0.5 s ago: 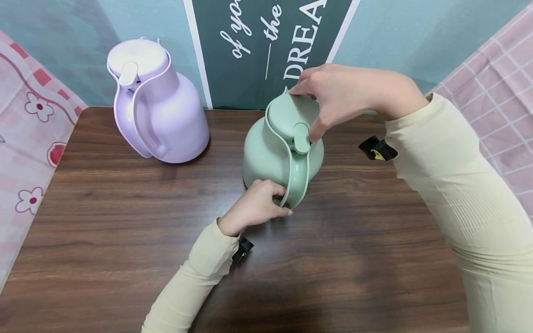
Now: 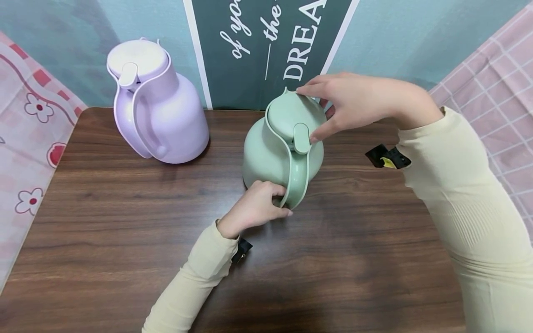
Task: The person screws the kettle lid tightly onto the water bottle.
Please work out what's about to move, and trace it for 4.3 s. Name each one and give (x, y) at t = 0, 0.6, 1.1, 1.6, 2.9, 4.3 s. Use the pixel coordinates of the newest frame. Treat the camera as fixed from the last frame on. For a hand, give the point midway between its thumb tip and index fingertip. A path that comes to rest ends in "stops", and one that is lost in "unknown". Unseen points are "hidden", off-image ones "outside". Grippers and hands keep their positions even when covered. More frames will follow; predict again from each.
green thermos kettle: (284, 150) (284, 151) (284, 152) (284, 151) (273, 143) (239, 112)
left hand: (293, 213) (295, 214) (298, 210) (300, 210) (287, 199) (252, 158)
right hand: (309, 115) (328, 142) (323, 168) (313, 180) (301, 174) (268, 141)

